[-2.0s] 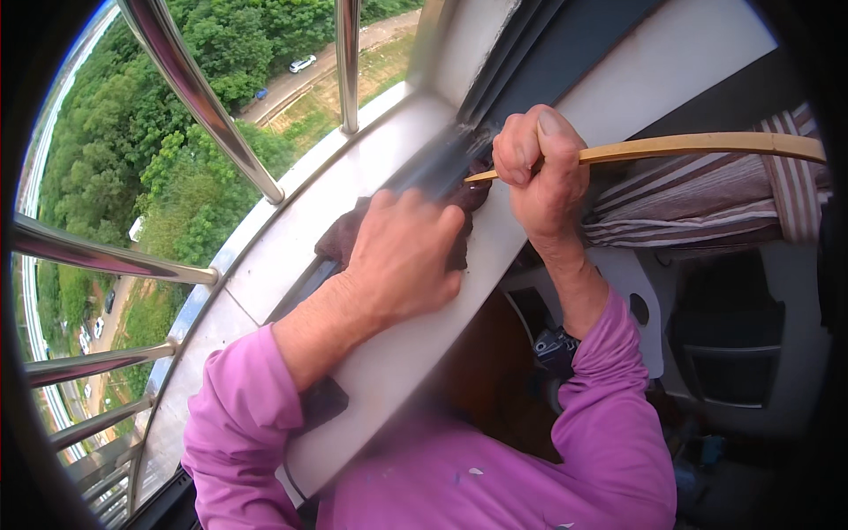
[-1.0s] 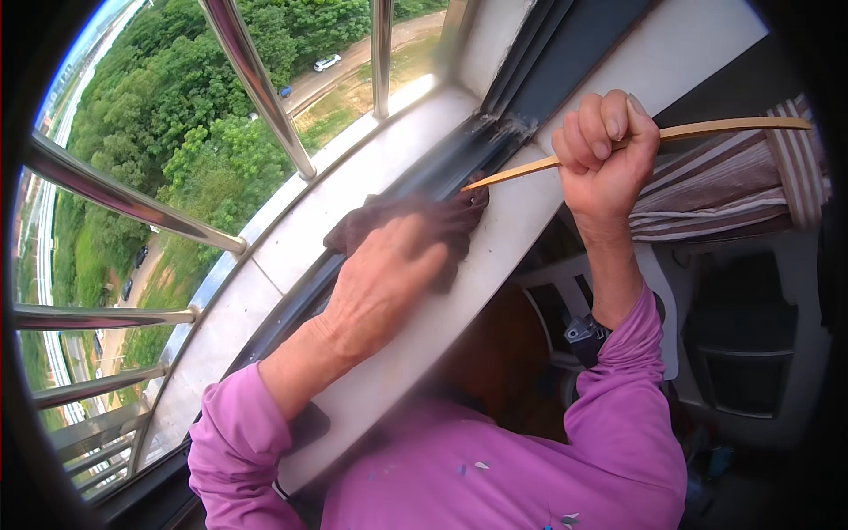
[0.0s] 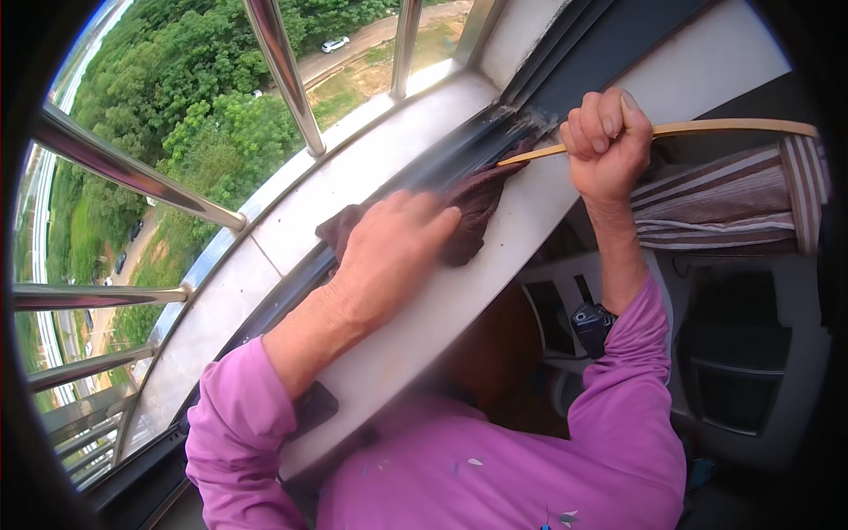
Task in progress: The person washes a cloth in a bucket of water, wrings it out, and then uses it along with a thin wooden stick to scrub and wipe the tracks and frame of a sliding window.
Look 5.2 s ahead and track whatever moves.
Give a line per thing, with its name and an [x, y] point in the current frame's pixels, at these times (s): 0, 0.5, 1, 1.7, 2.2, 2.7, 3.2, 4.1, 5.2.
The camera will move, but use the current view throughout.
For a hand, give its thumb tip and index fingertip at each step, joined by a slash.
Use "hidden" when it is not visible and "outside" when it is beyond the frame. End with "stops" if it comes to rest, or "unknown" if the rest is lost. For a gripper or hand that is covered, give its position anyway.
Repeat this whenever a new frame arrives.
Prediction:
dark brown cloth: [431, 212] [343, 305] [294, 354] [250, 392] [241, 406] [250, 413] [251, 406] [220, 431] [387, 255]
thin wooden stick: [656, 130] [582, 158] [480, 201] [336, 342] [351, 435] [268, 455] [273, 436] [246, 503] [574, 330]
left hand: [416, 252]/[451, 213] [319, 351]/[342, 306] [299, 408]/[280, 375] [283, 432]/[242, 404] [257, 452]/[252, 440] [284, 472]/[271, 458] [286, 456]/[273, 446] [269, 476]/[255, 463] [446, 322]/[447, 297]

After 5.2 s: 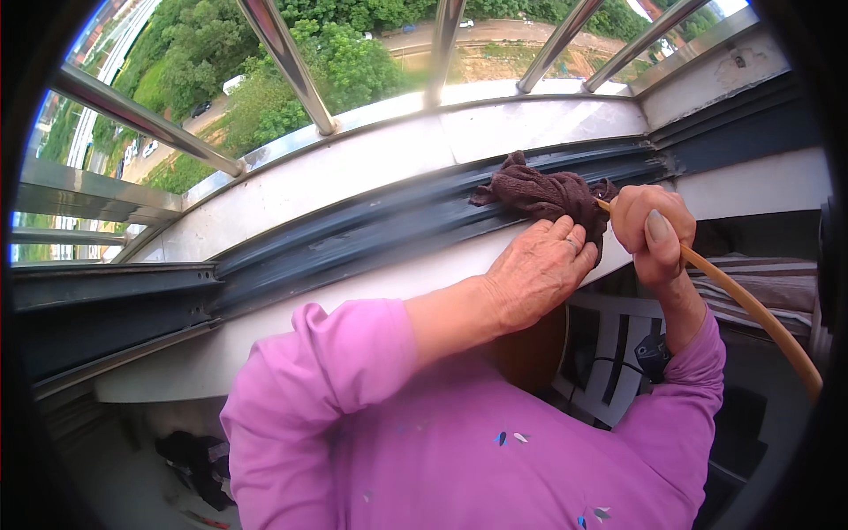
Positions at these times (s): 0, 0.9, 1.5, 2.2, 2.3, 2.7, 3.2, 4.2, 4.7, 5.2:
dark brown cloth: [550, 196] [598, 119] [581, 177] [679, 203] [672, 214] [613, 235] [365, 298] [189, 393] [301, 375] [332, 375]
thin wooden stick: [716, 274] [766, 256] [736, 326] [735, 374] [725, 390] [718, 377] [713, 332] [675, 354] [649, 388] [700, 321]
left hand: [572, 274]/[583, 253] [603, 81]/[615, 76] [555, 177]/[586, 173] [680, 196]/[691, 182] [665, 222]/[678, 205] [572, 276]/[605, 243] [354, 350]/[368, 321] [198, 410]/[170, 398] [307, 399]/[295, 385] [335, 384]/[332, 365]
right hand: [643, 220]/[636, 243] [792, 238]/[772, 247] [750, 302]/[729, 312] [758, 368]/[741, 373] [750, 387]/[732, 391] [738, 367]/[720, 372] [765, 347]/[745, 357] [741, 355]/[714, 374] [723, 371]/[684, 395] [759, 295]/[736, 302]

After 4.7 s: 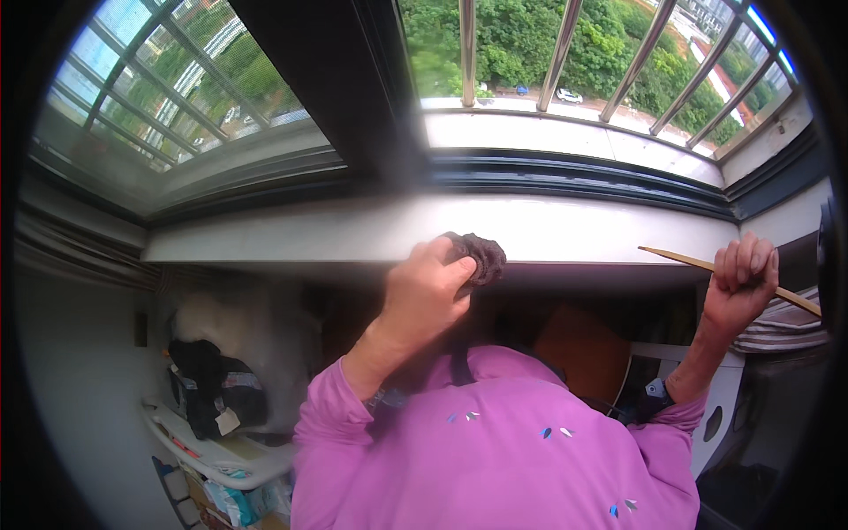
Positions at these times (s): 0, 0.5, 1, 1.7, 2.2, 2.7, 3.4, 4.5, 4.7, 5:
dark brown cloth: [474, 260] [503, 267] [571, 269] [452, 296] [494, 305] [488, 295] [617, 397] [588, 513] [595, 509] [602, 503]
thin wooden stick: [735, 274] [754, 247] [579, 175] [480, 236] [465, 348] [437, 342] [553, 324] [596, 486] [587, 489] [569, 482]
left hand: [460, 291]/[467, 265] [497, 281]/[512, 255] [585, 269]/[561, 229] [388, 246]/[440, 231] [464, 353]/[487, 322] [425, 342]/[453, 280] [541, 306]/[535, 308] [598, 485]/[598, 483] [589, 489]/[589, 487] [575, 479]/[574, 476]
right hand: [771, 249]/[756, 274] [785, 233]/[771, 227] [650, 224]/[645, 206] [618, 256]/[584, 268] [517, 265]/[477, 256] [520, 276]/[497, 270] [639, 393]/[629, 375] [591, 518]/[588, 516] [597, 509]/[596, 508] [601, 505]/[602, 504]

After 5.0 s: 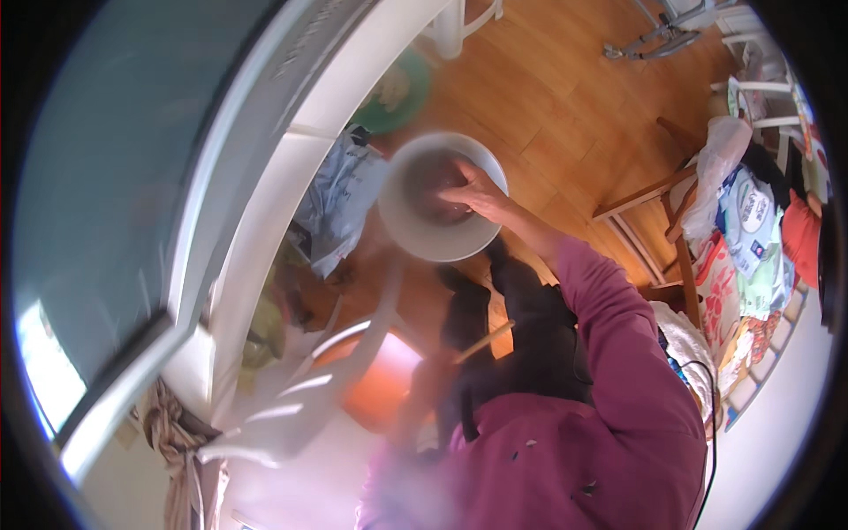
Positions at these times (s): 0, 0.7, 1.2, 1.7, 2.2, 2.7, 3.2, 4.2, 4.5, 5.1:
dark brown cloth: [440, 185] [437, 178] [423, 190] [414, 197] [432, 193] [424, 175] [431, 191] [448, 206] [451, 214] [444, 221]
thin wooden stick: [464, 355] [455, 343] [443, 329] [444, 321] [434, 309] [425, 297] [429, 278] [431, 231] [435, 232] [437, 238]
left hand: [454, 362]/[452, 353] [456, 337]/[458, 330] [450, 325]/[450, 318] [454, 314]/[458, 311] [438, 312]/[444, 311] [444, 287]/[451, 288] [439, 272]/[449, 269] [431, 217]/[449, 219] [436, 229]/[456, 224] [458, 226]/[452, 231]
right hand: [445, 194]/[441, 174] [435, 163]/[435, 161] [418, 184]/[417, 182] [400, 212]/[396, 213] [436, 190]/[436, 191] [422, 184]/[421, 184] [438, 193]/[436, 197] [458, 176]/[448, 169] [449, 177]/[428, 182] [420, 200]/[425, 200]

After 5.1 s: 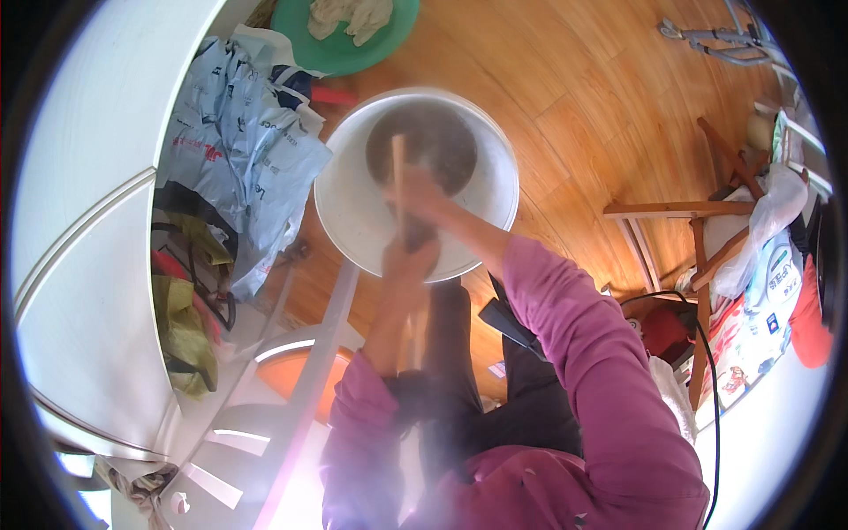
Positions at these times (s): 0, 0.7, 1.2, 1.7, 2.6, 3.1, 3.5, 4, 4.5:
dark brown cloth: [416, 225] [413, 219] [403, 231] [409, 230] [488, 373] outside outside outside outside
thin wooden stick: [403, 252] [400, 239] [379, 251] [400, 246] [341, 456] outside outside outside outside
left hand: [436, 239]/[426, 240] [432, 239]/[424, 244] [429, 249]/[418, 254] [431, 240]/[410, 241] [368, 450]/[389, 435] outside outside outside outside
right hand: [383, 190]/[391, 188] [390, 186]/[393, 177] [380, 208]/[374, 189] [367, 189]/[382, 196] [586, 281]/[552, 221] [479, 527]/[474, 495] outside outside outside

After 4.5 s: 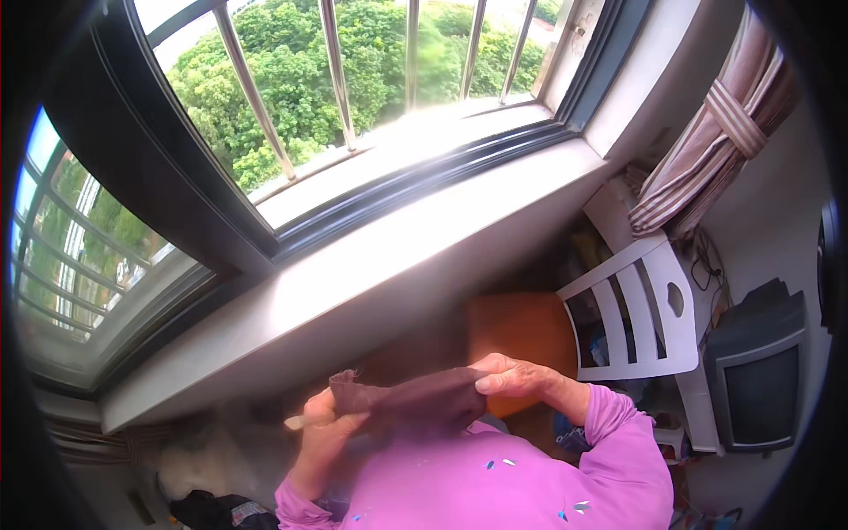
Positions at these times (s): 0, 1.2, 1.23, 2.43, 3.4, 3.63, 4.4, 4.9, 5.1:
dark brown cloth: [417, 400] [550, 129] [548, 128] [482, 151] [539, 128] [500, 144] [330, 194] [441, 187] [401, 194]
thin wooden stick: [307, 421] [314, 299] [312, 302] [339, 325] [294, 314] [263, 325] [246, 362] [247, 360] [254, 380]
left hand: [370, 411]/[365, 391] [357, 282]/[360, 298] [352, 285]/[356, 301] [315, 323]/[328, 323] [299, 301]/[312, 313] [282, 313]/[298, 321] [269, 340]/[287, 347] [280, 331]/[300, 335] [280, 351]/[299, 356]
right hand: [476, 386]/[451, 391] [537, 144]/[549, 142] [535, 144]/[546, 143] [473, 186]/[475, 173] [537, 151]/[528, 143] [497, 172]/[482, 162] [344, 166]/[323, 166] [448, 194]/[430, 160] [402, 221]/[383, 200]

